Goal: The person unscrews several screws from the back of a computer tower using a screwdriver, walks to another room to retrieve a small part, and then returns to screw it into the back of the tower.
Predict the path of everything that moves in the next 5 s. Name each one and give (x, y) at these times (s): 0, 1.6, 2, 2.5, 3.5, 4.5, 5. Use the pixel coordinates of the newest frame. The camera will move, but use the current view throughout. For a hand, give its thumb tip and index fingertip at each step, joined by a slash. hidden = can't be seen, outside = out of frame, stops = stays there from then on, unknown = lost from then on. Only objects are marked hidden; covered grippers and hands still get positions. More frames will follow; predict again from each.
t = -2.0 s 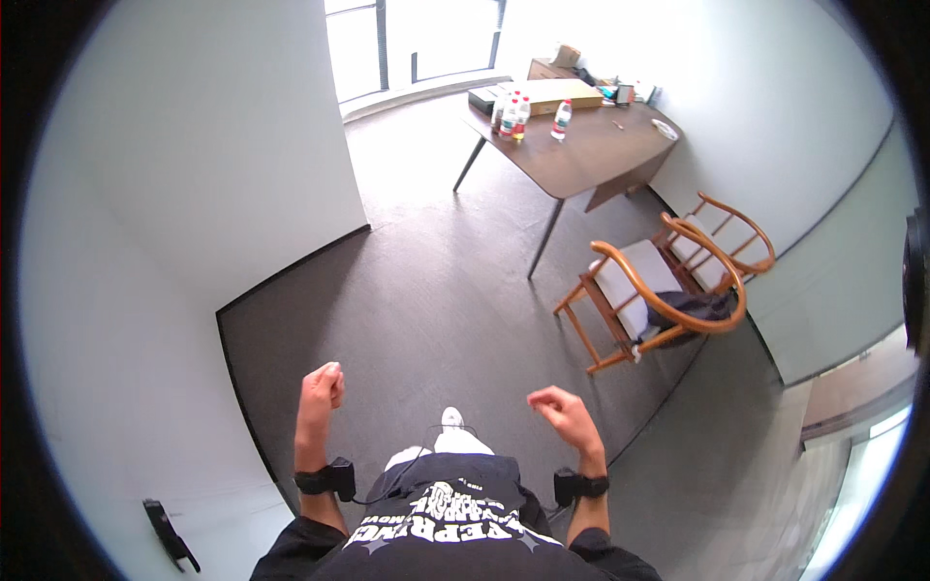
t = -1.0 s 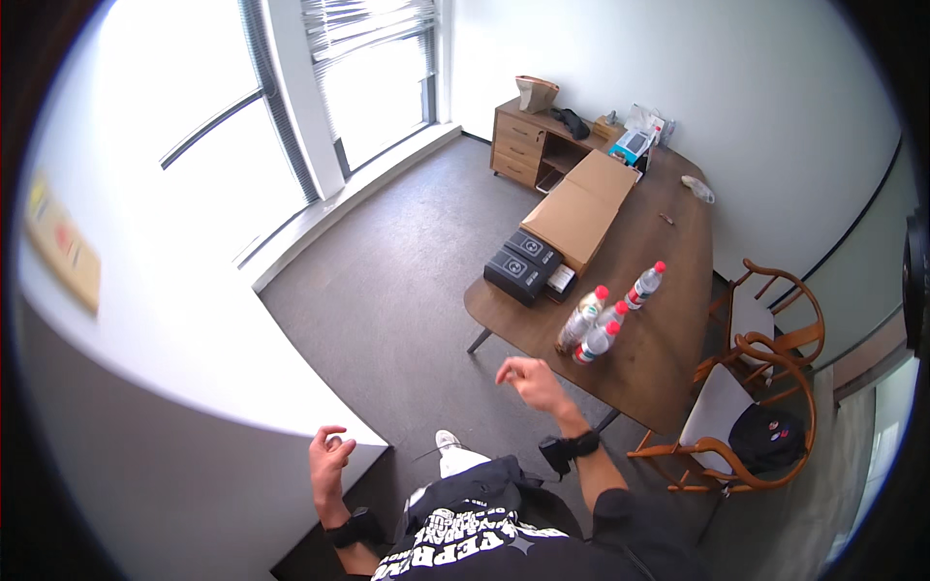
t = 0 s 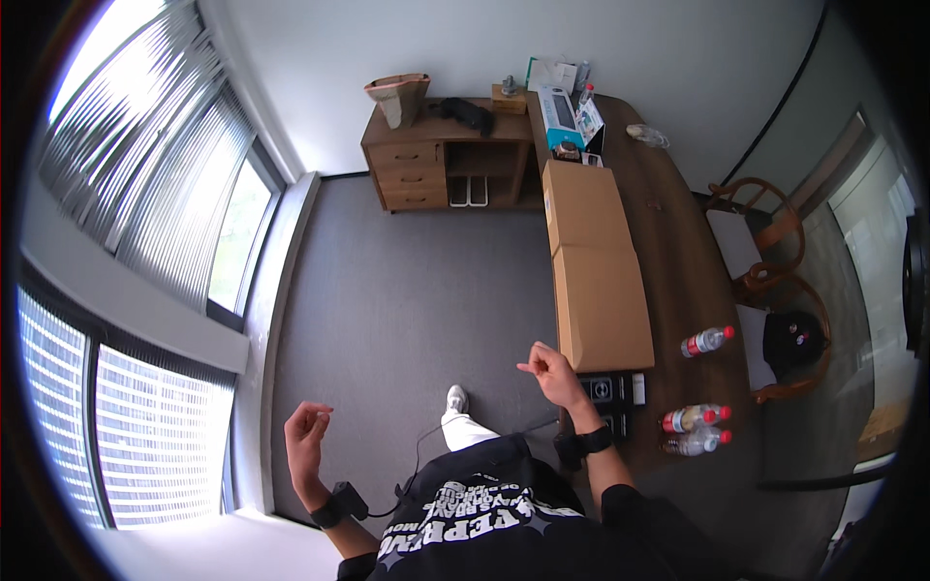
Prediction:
small yellow screwdriver: hidden hidden hidden hidden hidden (589, 109) (505, 81)
left hand: (330, 418)/(331, 416) (488, 54)/(492, 49) (503, 53)/(507, 46) (514, 57)/(520, 51) (511, 51)/(517, 45) (488, 37)/(489, 31) (485, 90)/(502, 92)
right hand: (534, 366)/(537, 369) (589, 153)/(587, 154) (589, 152)/(585, 155) (586, 152)/(583, 157) (582, 148)/(583, 152) (605, 108)/(604, 113) (508, 86)/(518, 79)

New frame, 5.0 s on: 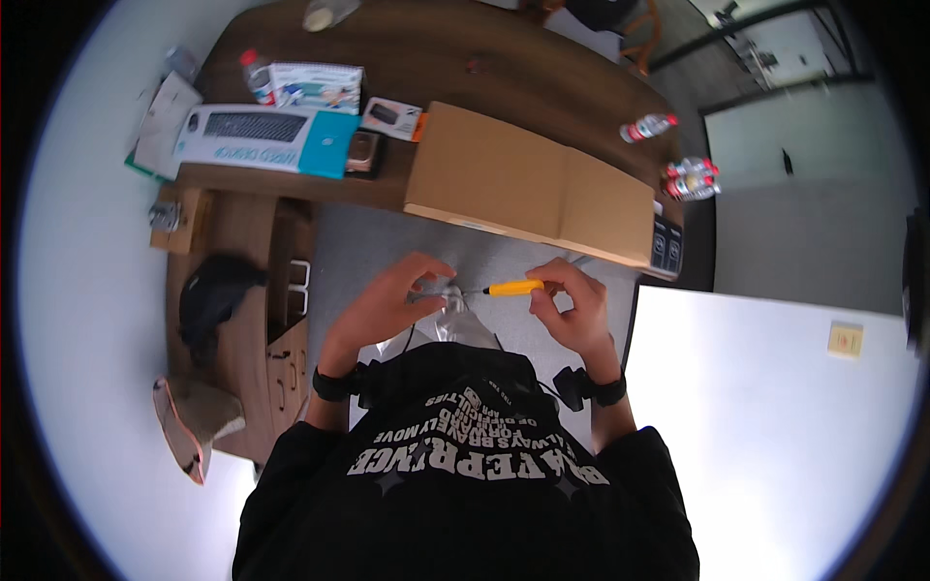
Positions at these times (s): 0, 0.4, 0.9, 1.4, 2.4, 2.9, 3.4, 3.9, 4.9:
small yellow screwdriver: (506, 289) (619, 366) (680, 414) (732, 361) (772, 227) (777, 173) (770, 114) (759, 78) (745, 31)
left hand: (438, 305)/(447, 276) (576, 355)/(578, 355) (685, 391)/(684, 393) (745, 340)/(735, 342) (769, 214)/(770, 214) (775, 160)/(776, 160) (765, 104)/(767, 102) (754, 67)/(754, 66) (743, 22)/(742, 22)
right hand: (530, 291)/(533, 274) (640, 377)/(648, 365) (671, 423)/(677, 414) (725, 372)/(725, 367) (774, 233)/(772, 234) (775, 179)/(773, 180) (771, 119)/(770, 119) (760, 83)/(760, 83) (748, 34)/(747, 36)

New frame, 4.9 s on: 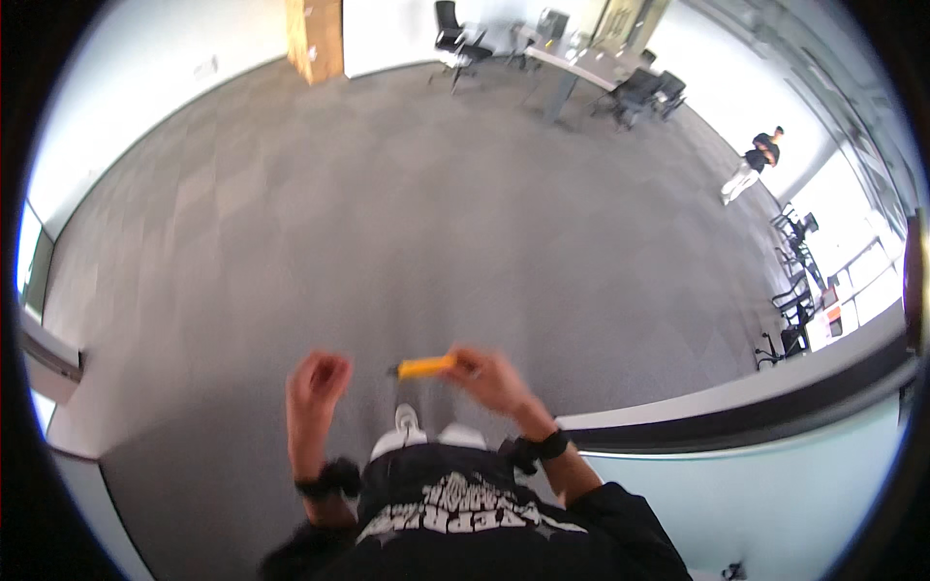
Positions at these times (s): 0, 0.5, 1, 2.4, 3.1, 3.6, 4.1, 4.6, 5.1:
small yellow screwdriver: (417, 367) (444, 98) (429, 36) outside outside outside outside outside (531, 1)
left hand: (348, 369)/(345, 367) (440, 111)/(445, 108) (389, 28)/(394, 31) (445, 6)/(448, 2) outside outside outside outside (526, 6)/(528, 7)
right hand: (441, 372)/(450, 369) (461, 121)/(458, 132) (433, 61)/(429, 68) (458, 7)/(455, 8) outside outside outside (527, 0)/outside (530, 13)/(530, 14)

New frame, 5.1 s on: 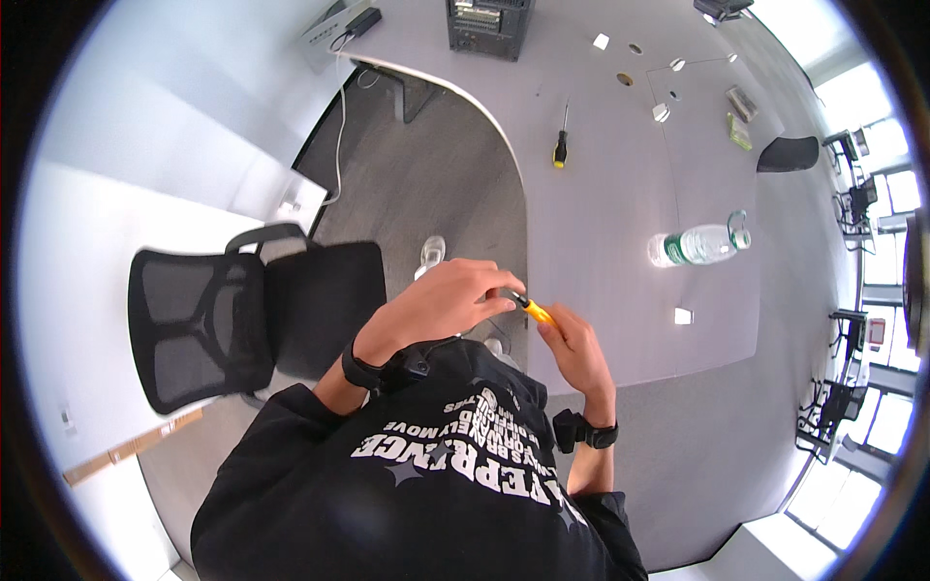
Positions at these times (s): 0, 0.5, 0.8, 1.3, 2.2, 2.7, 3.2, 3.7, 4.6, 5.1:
small yellow screwdriver: (533, 309) (579, 216) (586, 199) (587, 159) stops
black mesh office chair: (283, 317) (283, 317) (283, 317) (283, 317) (349, 372) (330, 362) (352, 377) (357, 301) (375, 296) (369, 300)
left hand: (504, 303)/(515, 286) (339, 168)/(343, 171) (315, 217)/(318, 221) (340, 165)/(345, 172) (382, 154)/(383, 161) (391, 149)/(391, 156) (337, 170)/(337, 179) (267, 243)/(262, 242) (262, 236)/(257, 242) (251, 286)/(249, 299)
right hand: (538, 324)/(534, 310) (581, 237)/(573, 245) (585, 226)/(591, 229) (577, 225)/(582, 215) (360, 420)/(357, 418) (307, 413)/(311, 428) (302, 427)/(314, 442) (342, 401)/(357, 415) (370, 399)/(382, 410) (385, 386)/(400, 394)

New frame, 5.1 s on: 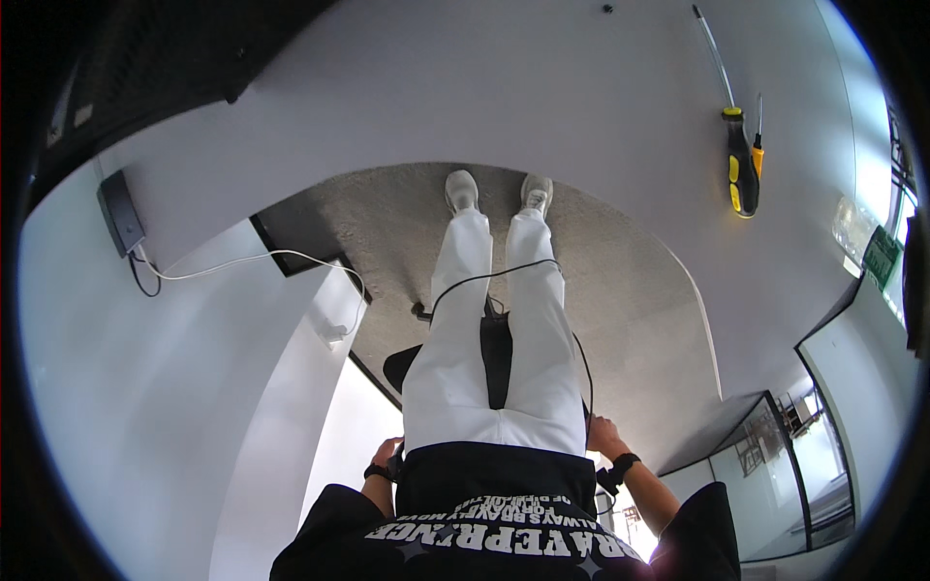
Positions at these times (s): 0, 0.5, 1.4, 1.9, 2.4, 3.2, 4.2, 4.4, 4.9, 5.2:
black mesh office chair: (496, 360) (503, 373) (481, 348) (471, 320) (448, 293) (645, 407) stops
left hand: (395, 438)/(401, 442) (401, 454)/(394, 456) (380, 444)/(383, 443) (341, 413)/(343, 416) (301, 380)/(305, 386) (541, 326)/(568, 257) outside/(739, 567) outside/(712, 575) unknown
right hand: (576, 435)/(589, 425) (582, 441)/(588, 432) (588, 434)/(602, 430) (578, 406)/(595, 401) (573, 386)/(590, 381) (563, 265)/(557, 278) (719, 426)/(698, 406) (737, 511)/(731, 487) (758, 571)/(760, 562) (616, 389)/(626, 343)

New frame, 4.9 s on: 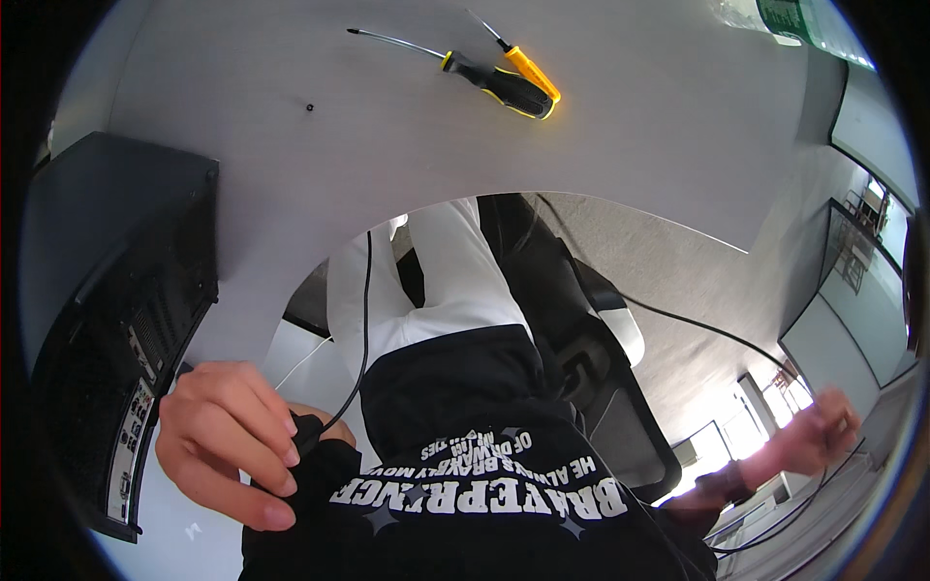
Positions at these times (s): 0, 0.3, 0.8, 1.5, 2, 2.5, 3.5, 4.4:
left hand: (298, 517)/(296, 527) (318, 535)/(322, 540) (311, 520)/(330, 489) (314, 473)/(332, 437) (311, 467)/(334, 424) (333, 438)/(350, 404) (404, 378)/(427, 358) (344, 454)/(336, 432)
right hand: (838, 427)/(837, 414) (574, 298)/(554, 258) (487, 249)/(487, 266) (459, 257)/(464, 277) (454, 278)/(462, 278) (504, 303)/(513, 305) (567, 430)/(566, 415) (549, 309)/(543, 293)

